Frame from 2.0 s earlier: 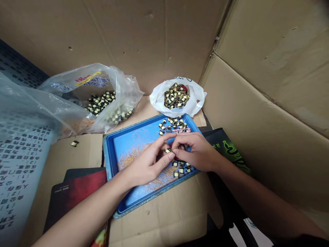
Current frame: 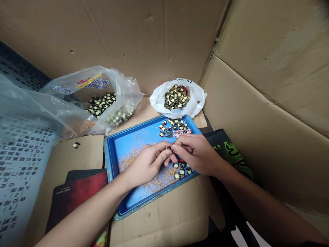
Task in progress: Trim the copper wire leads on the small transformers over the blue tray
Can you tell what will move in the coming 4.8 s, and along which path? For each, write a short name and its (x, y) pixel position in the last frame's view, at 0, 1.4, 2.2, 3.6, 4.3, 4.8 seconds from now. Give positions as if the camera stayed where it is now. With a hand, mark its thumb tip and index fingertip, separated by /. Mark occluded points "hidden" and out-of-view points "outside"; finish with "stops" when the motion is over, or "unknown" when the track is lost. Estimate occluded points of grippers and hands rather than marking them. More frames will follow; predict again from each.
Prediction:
small black and yellow transformer: (169, 148) (174, 154) (175, 157) (156, 134) (155, 139) (159, 141)
red and black handled cutting pliers: (181, 158) (181, 158) (181, 158) (175, 154) (183, 132) (182, 138)
left hand: (175, 152)/(177, 160) (178, 156)/(175, 165) (178, 159)/(174, 173) (160, 136)/(165, 134) (156, 141)/(163, 143) (161, 142)/(166, 145)
right hand: (173, 146)/(180, 158) (178, 155)/(186, 162) (178, 156)/(185, 164) (174, 158)/(172, 150) (187, 138)/(184, 131) (178, 142)/(171, 135)

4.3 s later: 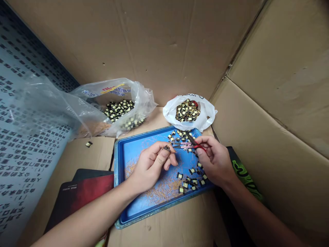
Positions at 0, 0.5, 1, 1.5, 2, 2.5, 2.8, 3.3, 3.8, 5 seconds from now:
small black and yellow transformer: (167, 148) (170, 150) (172, 152) (176, 162) (173, 152) (176, 165) (172, 152) (175, 157) (177, 165) (181, 154)
red and black handled cutting pliers: (194, 145) (195, 151) (199, 150) (198, 148) (195, 154) (198, 149) (193, 156) (195, 155) (192, 152) hidden
left hand: (169, 150)/(174, 153) (173, 151)/(177, 155) (176, 156)/(180, 161) (178, 163)/(181, 169) (175, 154)/(178, 158) (177, 163)/(180, 169) (174, 154)/(176, 159) (177, 159)/(179, 164) (179, 168)/(186, 168) (184, 165)/(183, 149)
right hand: (197, 151)/(194, 144) (189, 154)/(181, 146) (193, 151)/(186, 148) (190, 151)/(184, 148) (189, 157)/(179, 149) (189, 153)/(183, 150) (187, 160)/(175, 154) (189, 160)/(178, 153) (189, 154)/(184, 145) (185, 156)/(184, 157)

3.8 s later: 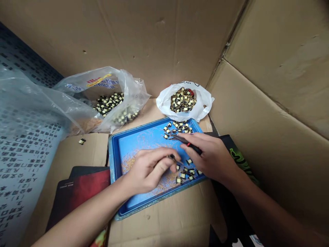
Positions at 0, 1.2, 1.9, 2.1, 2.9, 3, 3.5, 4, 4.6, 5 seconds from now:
small black and yellow transformer: (171, 157) (175, 146) (176, 147) (176, 148) (175, 148) (175, 148) (177, 150) stops
red and black handled cutting pliers: (187, 143) hidden (186, 151) stops
left hand: (173, 160)/(180, 159) (179, 157)/(178, 140) (177, 155)/(181, 141) (177, 155)/(184, 141) (179, 152)/(177, 147) (179, 152)/(179, 147) (180, 152)/(181, 161) (181, 152)/(178, 163) (180, 153)/(182, 154) (178, 151)/(177, 155)
right hand: (185, 145)/(179, 136) (180, 147)/(178, 149) (184, 146)/(183, 149) (186, 144)/(185, 146) (180, 146)/(179, 149) (179, 146)/(179, 150) (180, 146)/(179, 149) (183, 150)/(183, 156) (185, 151)/(177, 146) (184, 151)/(186, 154)

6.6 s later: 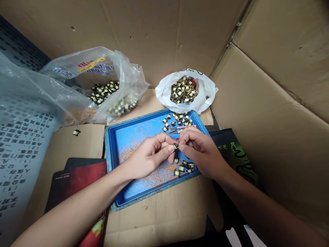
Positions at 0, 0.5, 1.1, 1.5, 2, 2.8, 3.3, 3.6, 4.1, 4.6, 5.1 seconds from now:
left hand: (178, 147)/(178, 150) (177, 145)/(177, 147) (176, 143)/(176, 144) (177, 145)/(177, 147) (178, 147)/(177, 150) (177, 146)/(176, 150) (176, 146)/(176, 150) (176, 146)/(176, 149) (176, 145)/(175, 150) (178, 147)/(176, 152) (179, 150)/(174, 156)
right hand: (180, 145)/(184, 152) (185, 142)/(186, 145) (186, 146)/(187, 149) (181, 142)/(181, 145) (180, 145)/(184, 149) (179, 143)/(182, 150) (178, 144)/(183, 149) (177, 145)/(183, 150) (179, 145)/(180, 151) stops

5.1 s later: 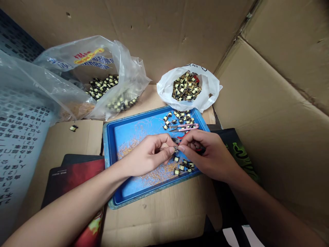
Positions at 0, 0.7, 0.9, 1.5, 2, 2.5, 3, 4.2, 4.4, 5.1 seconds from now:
left hand: (180, 150)/(174, 155) (177, 145)/(171, 151) (176, 145)/(172, 151) (181, 153)/(173, 160) (178, 152)/(171, 157) (177, 147)/(176, 152) (179, 149)/(175, 155) (176, 153)/(174, 149) (172, 155)/(175, 150) (174, 156)/(174, 151)
right hand: (181, 148)/(183, 152) (182, 149)/(184, 154) (183, 148)/(185, 153) (182, 148)/(184, 154) (180, 148)/(182, 153) (180, 145)/(181, 142) (178, 149)/(182, 147) (184, 145)/(179, 143) (179, 148)/(174, 147) (184, 140)/(182, 143)

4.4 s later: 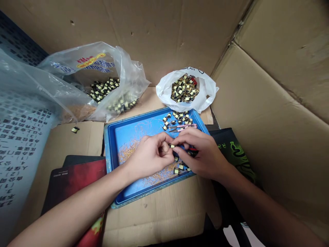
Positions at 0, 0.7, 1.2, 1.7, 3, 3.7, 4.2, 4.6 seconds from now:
small black and yellow transformer: (172, 146) (174, 147) (174, 147) (175, 151) (172, 141) (169, 137) (161, 131) (158, 131)
left hand: (171, 154)/(174, 150) (174, 155)/(174, 151) (175, 154)/(173, 151) (174, 156)/(174, 155) (179, 144)/(184, 137) (173, 137)/(174, 136) (171, 133)/(171, 131) (166, 133)/(168, 133)
right hand: (178, 147)/(173, 146) (183, 139)/(181, 142) (176, 153)/(170, 143) (181, 138)/(181, 140) (178, 142)/(174, 143) (181, 137)/(178, 142) (185, 145)/(183, 136) (182, 145)/(181, 139)

